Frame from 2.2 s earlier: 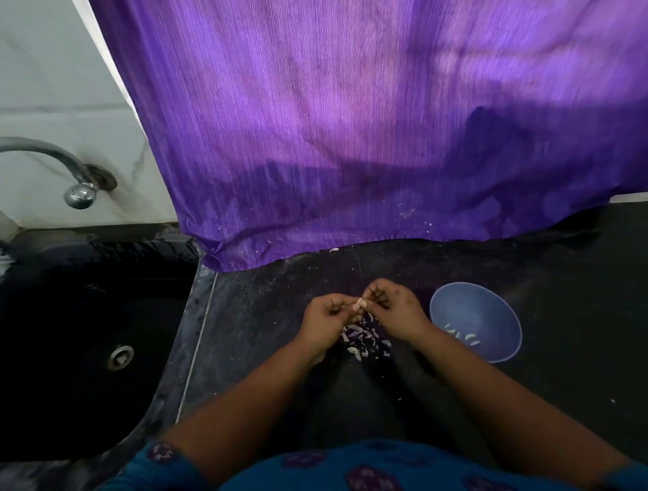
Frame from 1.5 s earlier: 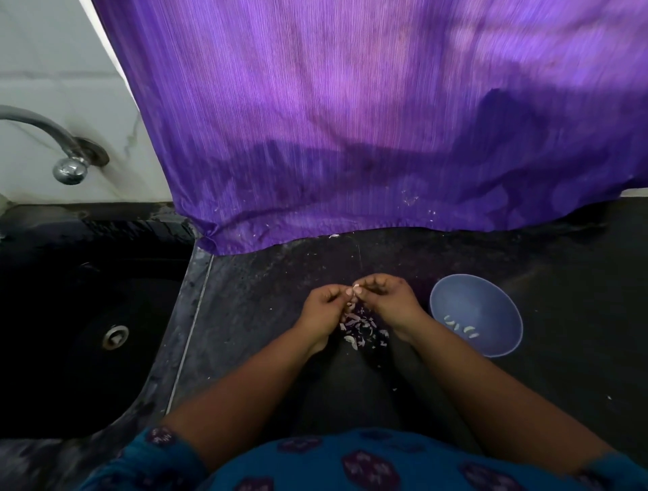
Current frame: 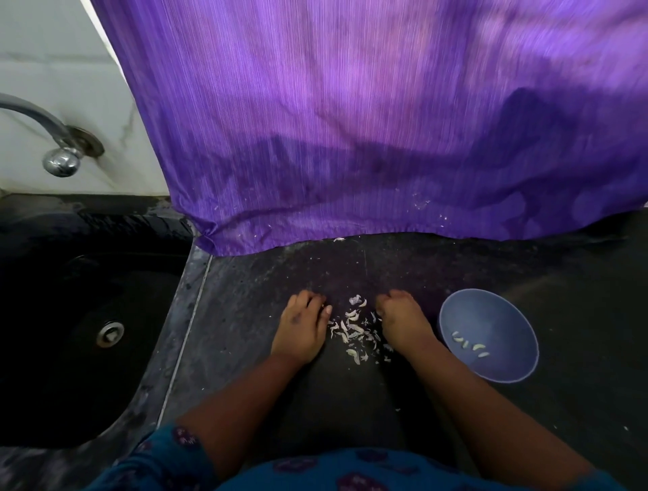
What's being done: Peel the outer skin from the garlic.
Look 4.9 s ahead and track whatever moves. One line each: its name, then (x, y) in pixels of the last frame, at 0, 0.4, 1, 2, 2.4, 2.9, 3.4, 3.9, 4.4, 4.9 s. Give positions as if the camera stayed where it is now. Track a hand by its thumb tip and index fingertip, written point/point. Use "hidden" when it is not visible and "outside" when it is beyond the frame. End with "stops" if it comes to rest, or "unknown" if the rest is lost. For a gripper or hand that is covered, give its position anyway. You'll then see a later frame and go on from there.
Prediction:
small white garlic clove: hidden (369, 305) (371, 309) (370, 310) (356, 298) (370, 298) (369, 311) (372, 307) (375, 306) (368, 300)
left hand: (328, 306)/(325, 300) (362, 310)/(365, 302) (368, 309)/(377, 313) (368, 309)/(374, 310) (355, 298)/(364, 294) (366, 304)/(377, 299) (366, 310)/(372, 308) (372, 308)/(375, 301) (373, 306)/(378, 300) (367, 306)/(369, 297)
right hand: (388, 312)/(379, 309) (375, 310)/(370, 302) (372, 315)/(373, 308) (374, 310)/(373, 310) (381, 318)/(385, 321) (390, 309)/(387, 301) (376, 315)/(375, 300) (373, 316)/(389, 293) (375, 308)/(396, 291) (374, 309)/(372, 305)

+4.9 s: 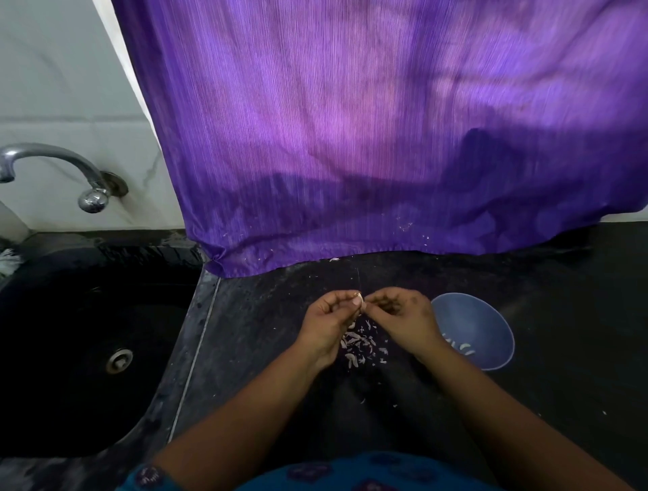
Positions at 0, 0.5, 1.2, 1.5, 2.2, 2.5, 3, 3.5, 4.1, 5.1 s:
small white garlic clove: (359, 299) (362, 299) (364, 301) (362, 301) (363, 300) (360, 299) (364, 300) (365, 301) (359, 314) (360, 310)
left hand: (359, 305)/(360, 296) (364, 306)/(365, 303) (361, 306)/(368, 296) (362, 304)/(368, 298) (360, 304)/(368, 297) (360, 304)/(367, 296) (360, 304)/(369, 296) (358, 306)/(366, 302) (354, 316)/(362, 310) (362, 309)/(366, 304)
right hand: (365, 305)/(363, 302) (366, 307)/(364, 307) (368, 304)/(366, 303) (366, 305)/(366, 306) (367, 304)/(364, 310) (358, 301)/(360, 305) (365, 300)/(364, 306) (378, 293)/(372, 298) (365, 309)/(366, 299) (362, 311)/(370, 289)

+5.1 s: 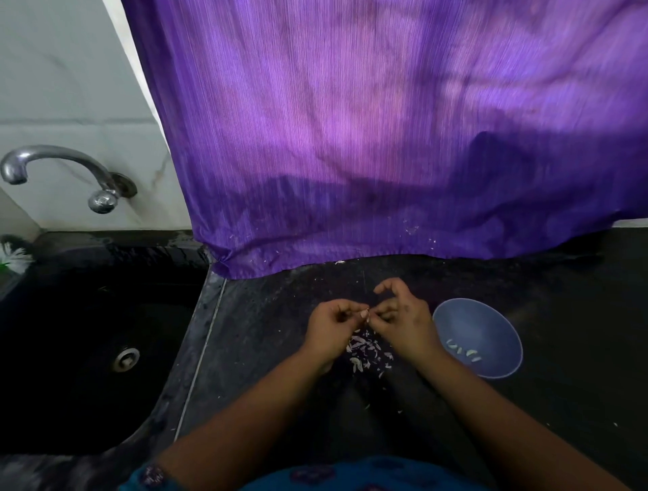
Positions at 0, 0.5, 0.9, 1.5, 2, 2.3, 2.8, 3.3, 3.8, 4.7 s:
right hand: (367, 316)/(375, 294) (381, 306)/(372, 302) (365, 312)/(366, 311) (363, 312)/(364, 315) (375, 305)/(372, 314) (375, 310)/(374, 304) (368, 306)/(366, 312) (368, 312)/(370, 321) (364, 313)/(367, 314) (367, 312)/(368, 316)

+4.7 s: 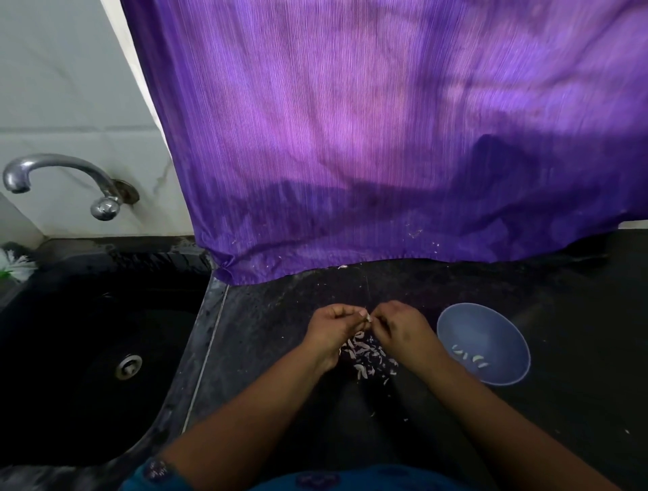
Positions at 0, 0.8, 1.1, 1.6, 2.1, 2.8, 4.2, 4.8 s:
right hand: (371, 319)/(372, 322) (370, 327)/(376, 337) (374, 325)/(373, 328) (375, 316)/(369, 320) (378, 311)/(370, 316) (384, 314)/(385, 330) (373, 319)/(379, 307) (371, 317)/(367, 309)

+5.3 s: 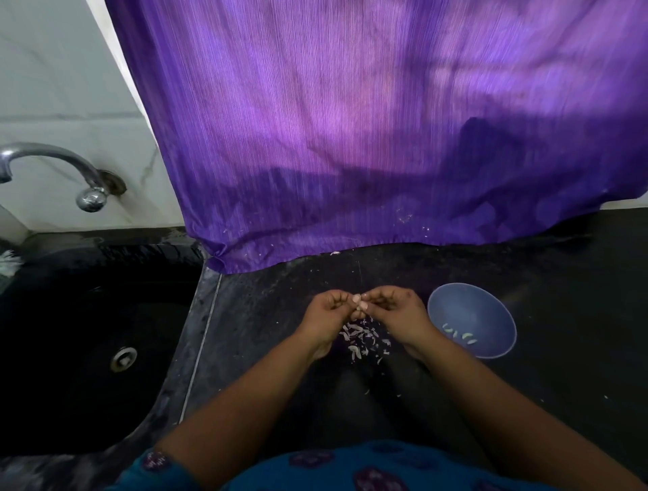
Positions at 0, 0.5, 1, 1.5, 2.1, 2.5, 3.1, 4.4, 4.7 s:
small white garlic clove: (358, 300) (366, 303) (373, 312) (387, 305) hidden hidden hidden hidden hidden
left hand: (359, 299)/(362, 304) (364, 304)/(361, 304) (370, 310)/(367, 298) (382, 308)/(372, 294) (339, 305)/(348, 317) (327, 322)/(329, 320) (330, 312)/(324, 312) (340, 307)/(336, 299) (353, 298)/(355, 295)
right hand: (359, 307)/(359, 300) (366, 304)/(368, 304) (375, 311)/(369, 315) (383, 309)/(383, 301) (445, 310)/(440, 304) (383, 322)/(378, 313) (357, 310)/(341, 304) (353, 304)/(352, 298) (358, 302)/(359, 297)

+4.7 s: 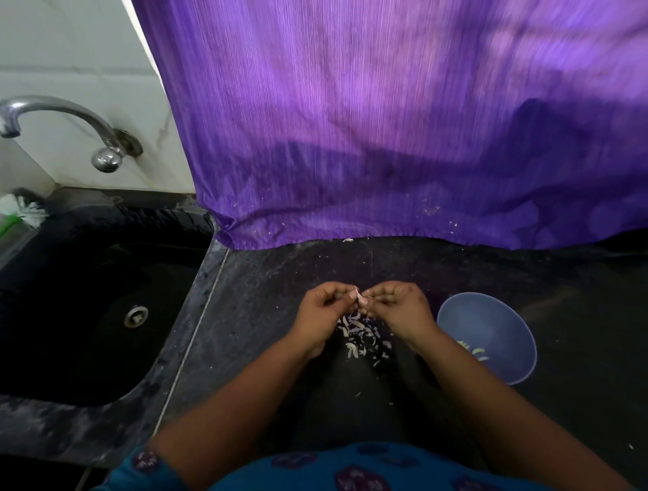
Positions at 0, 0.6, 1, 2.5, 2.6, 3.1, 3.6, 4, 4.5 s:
small white garlic clove: (358, 294) (370, 305) (372, 300) (362, 292) (364, 293) (371, 313) (374, 315) (374, 313) (354, 300)
left hand: (356, 296)/(359, 293) (365, 305)/(370, 308) (371, 306)/(379, 304) (361, 302)/(363, 296) (364, 302)/(368, 296) (370, 316)/(377, 318) (374, 319)/(380, 321) (374, 317)/(380, 317) (354, 304)/(362, 302)
right hand: (360, 302)/(363, 297) (373, 307)/(373, 300) (376, 302)/(374, 294) (363, 293)/(364, 287) (366, 295)/(366, 289) (376, 310)/(377, 309) (380, 311)/(380, 310) (376, 308)/(376, 312) (379, 313)/(380, 316)

